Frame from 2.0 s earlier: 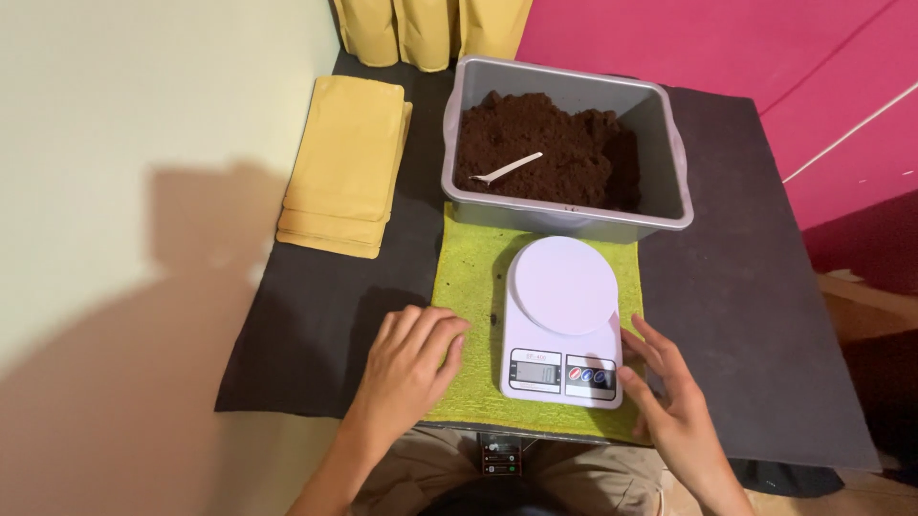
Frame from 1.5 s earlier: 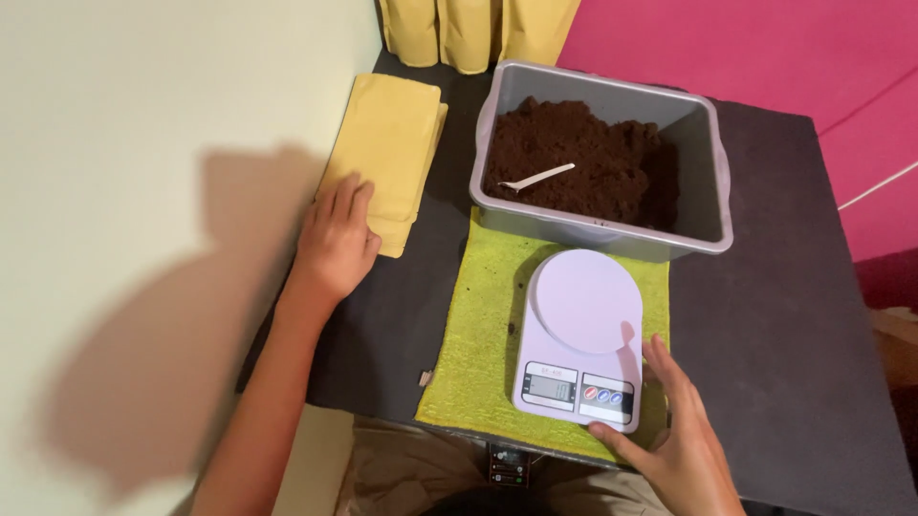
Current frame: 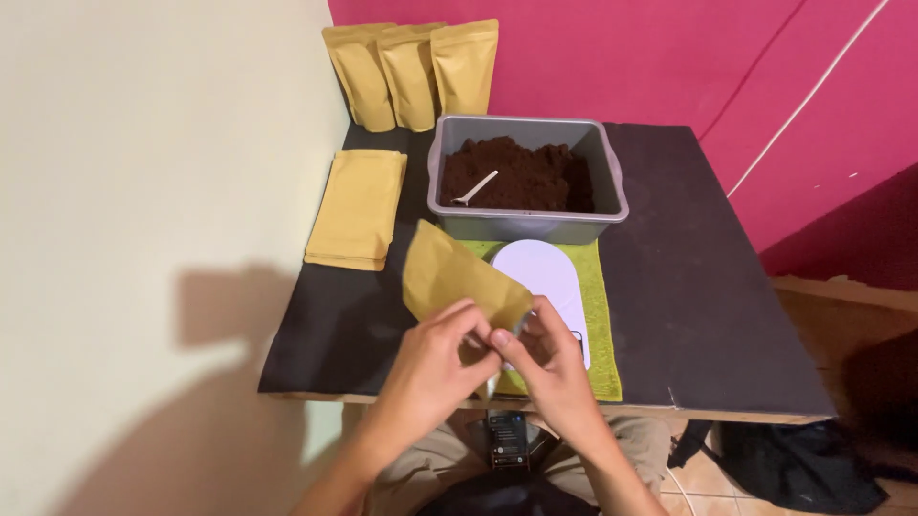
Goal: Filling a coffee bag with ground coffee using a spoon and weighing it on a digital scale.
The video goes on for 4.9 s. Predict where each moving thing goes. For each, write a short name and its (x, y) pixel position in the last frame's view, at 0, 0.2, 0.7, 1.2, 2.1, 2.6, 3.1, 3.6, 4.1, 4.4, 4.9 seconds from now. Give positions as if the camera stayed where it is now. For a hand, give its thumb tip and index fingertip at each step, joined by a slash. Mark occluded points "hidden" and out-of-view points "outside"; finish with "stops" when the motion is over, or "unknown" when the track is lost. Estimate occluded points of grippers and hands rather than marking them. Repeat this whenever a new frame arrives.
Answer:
kraft paper coffee pouch: (459, 284) (478, 289) (503, 290) (470, 302) (480, 312) (519, 344) (506, 315) (506, 299) (533, 309) (535, 317) (540, 316)
left hand: (502, 351)/(480, 355) (521, 355)/(499, 361) (526, 349)/(518, 352) (509, 358)/(510, 363) (492, 364)/(493, 371) (441, 312)/(442, 297) (427, 307)/(422, 309) (420, 303)/(421, 309) (436, 313)/(435, 321) (419, 311)/(443, 316) (449, 320)/(451, 328)
right hand: (495, 337)/(499, 329) (520, 342)/(515, 341) (534, 346)/(535, 368) (531, 357)/(524, 376) (526, 362)/(517, 383) (581, 355)/(567, 382) (589, 332)/(592, 334) (577, 325)/(583, 325) (621, 318)/(619, 324) (620, 336)/(625, 341) (629, 332)/(622, 347)

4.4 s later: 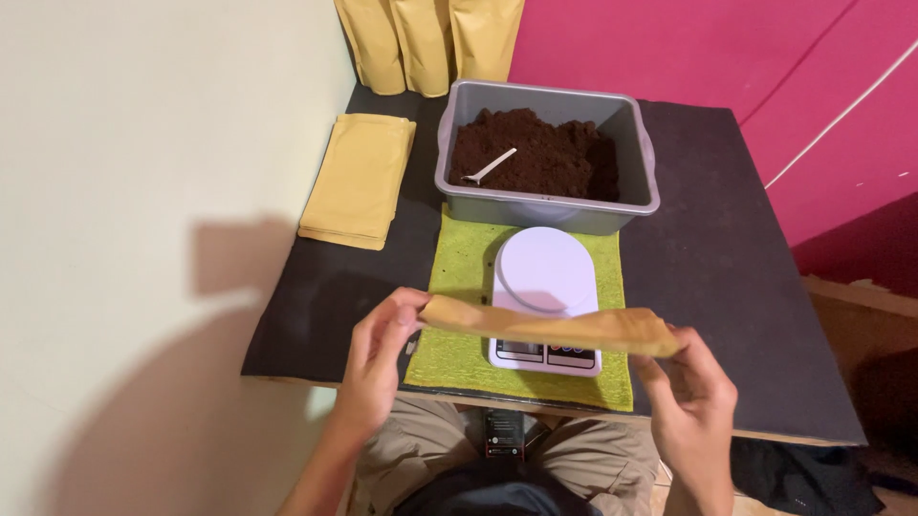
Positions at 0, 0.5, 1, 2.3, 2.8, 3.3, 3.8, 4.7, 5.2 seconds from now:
kraft paper coffee pouch: (545, 327) (552, 325) (557, 314) (576, 325) (577, 324) (580, 329) (535, 391) (553, 408) (576, 408)
left hand: (412, 311)/(440, 316) (446, 320)/(449, 329) (434, 317)/(435, 330) (454, 316)/(459, 321) (456, 318)/(459, 327) (550, 398)/(464, 289) (545, 398)/(488, 299) (548, 418)/(522, 320) (569, 415)/(546, 297)
right hand: (639, 352)/(645, 358) (652, 351)/(640, 365) (671, 350)/(649, 367) (693, 343)/(672, 356) (689, 352)/(673, 361) (686, 352)/(684, 367) (599, 485)/(606, 446) (651, 397)/(674, 469) (567, 284)/(546, 309)

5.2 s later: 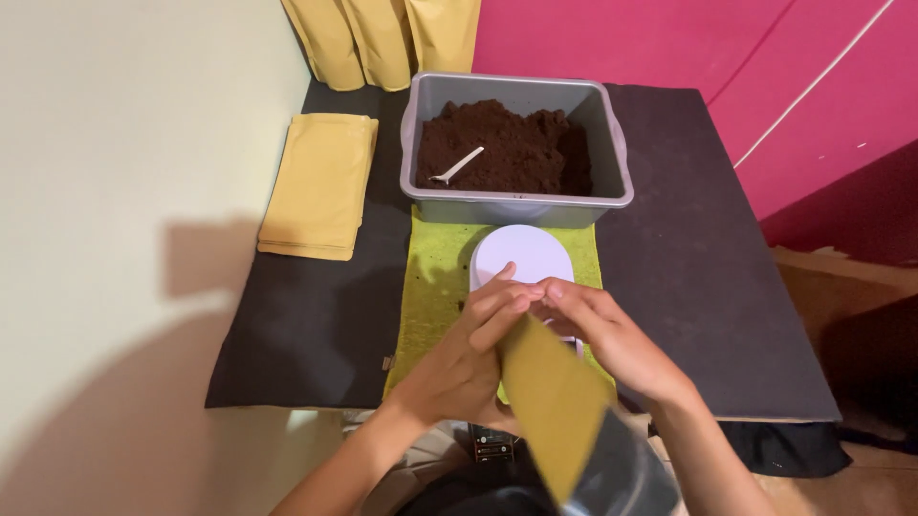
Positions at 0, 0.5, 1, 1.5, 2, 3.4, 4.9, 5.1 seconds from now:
kraft paper coffee pouch: (562, 413) (557, 407) (546, 417) (551, 367) (572, 211) (558, 233) stops
white plastic spoon: (458, 166) (458, 166) (458, 166) (458, 166) (458, 166) (467, 146) (511, 100) (510, 126)
left hand: (555, 423)/(524, 305) (545, 439)/(526, 309) (547, 433)/(521, 325) (549, 400)/(526, 276) (584, 290)/(525, 181) (398, 153)/(394, 137) (395, 159)/(395, 146) (396, 157)/(396, 145)
right hand: (545, 285)/(525, 312) (529, 310)/(508, 313) (531, 314)/(534, 332) (563, 298)/(548, 283) (641, 242)/(638, 221) (480, 138)/(475, 131) (531, 100)/(533, 99) (519, 124)/(524, 121)

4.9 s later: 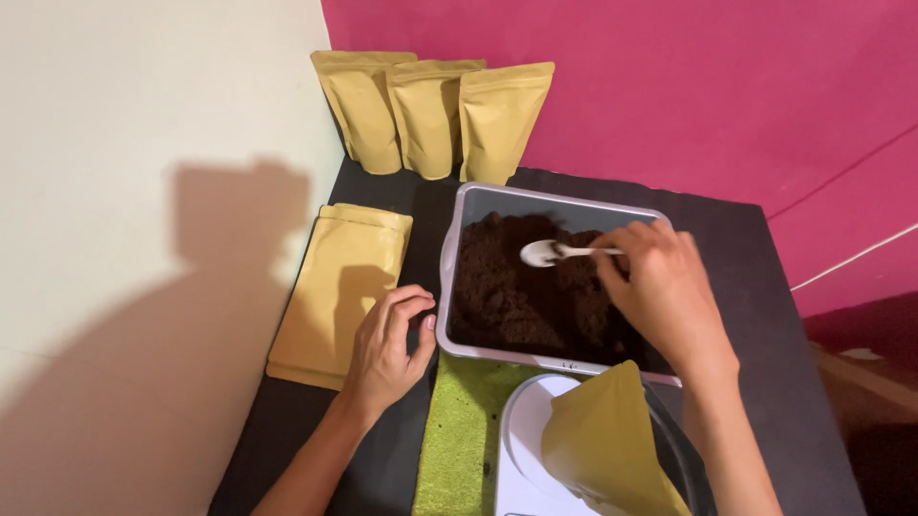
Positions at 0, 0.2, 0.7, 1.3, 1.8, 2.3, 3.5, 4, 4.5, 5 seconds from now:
kraft paper coffee pouch: (610, 441) (610, 441) (610, 441) (610, 441) (610, 441) (610, 441) (622, 450) (624, 459) (625, 462) (643, 466)
white plastic spoon: (567, 252) (559, 268) (536, 290) (577, 298) (552, 306) (558, 297) (646, 298) (686, 299) (600, 277) (592, 286)
left hand: (430, 317)/(432, 304) (431, 317)/(434, 304) (429, 318)/(433, 305) (430, 317)/(434, 305) (434, 317)/(436, 303) (439, 325)/(437, 306) outside/(611, 381) outside/(620, 391) outside/(614, 392) outside/(611, 396)
right hand: (592, 265)/(594, 261) (571, 274)/(576, 268) (565, 297)/(559, 291) (606, 301)/(597, 290) (559, 308)/(552, 304) (574, 287)/(576, 295) (703, 292)/(687, 298) (753, 303)/(729, 303) (638, 279)/(629, 275) (627, 277)/(626, 284)

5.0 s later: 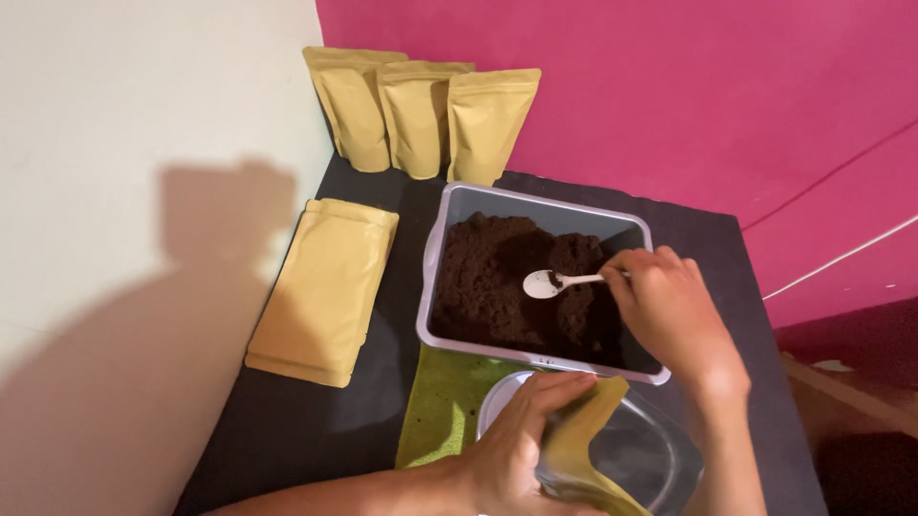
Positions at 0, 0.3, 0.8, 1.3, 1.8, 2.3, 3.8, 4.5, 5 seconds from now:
kraft paper coffee pouch: (614, 453) (616, 453) (615, 451) (606, 449) (606, 442) (599, 442) (590, 444) stops
white plastic spoon: (571, 281) (530, 293) (560, 279) (661, 284) (743, 357) (713, 423) (556, 312) (552, 298) (544, 309)
left hand: outside/(582, 378) outside/(584, 380) outside/(585, 379) outside/(583, 372) (613, 510)/(589, 366) (612, 505)/(586, 365) (435, 325)/(433, 282) (447, 326)/(438, 281) (451, 333)/(444, 286)
right hand: (604, 272)/(603, 279) (544, 288)/(542, 291) (584, 275)/(577, 275) (708, 294)/(697, 284) (804, 369)/(782, 346) (778, 432)/(745, 410) (572, 311)/(574, 311) (581, 304)/(574, 298) (552, 315)/(556, 303)

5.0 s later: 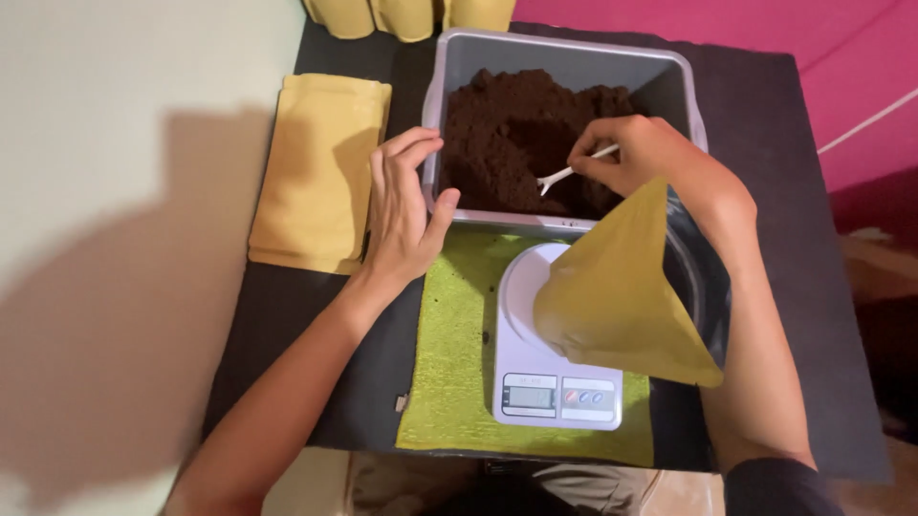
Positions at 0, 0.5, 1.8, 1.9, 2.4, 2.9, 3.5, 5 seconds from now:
white plastic spoon: (564, 173) (555, 167) (552, 170) (554, 168) (580, 149) (619, 132) (635, 132) (735, 135)
left hand: (457, 196)/(445, 146) (453, 191)/(443, 145) (449, 193)/(442, 146) (450, 193)/(442, 145) (505, 280)/(489, 208) (636, 406)/(589, 245) (636, 404)/(576, 245) (599, 348)/(573, 253)
right hand: (573, 178)/(577, 166) (566, 170)/(570, 158) (564, 164)/(563, 170) (564, 164)/(564, 169) (602, 142)/(598, 139) (648, 121)/(635, 136) (670, 122)/(657, 132) (801, 142)/(781, 135)

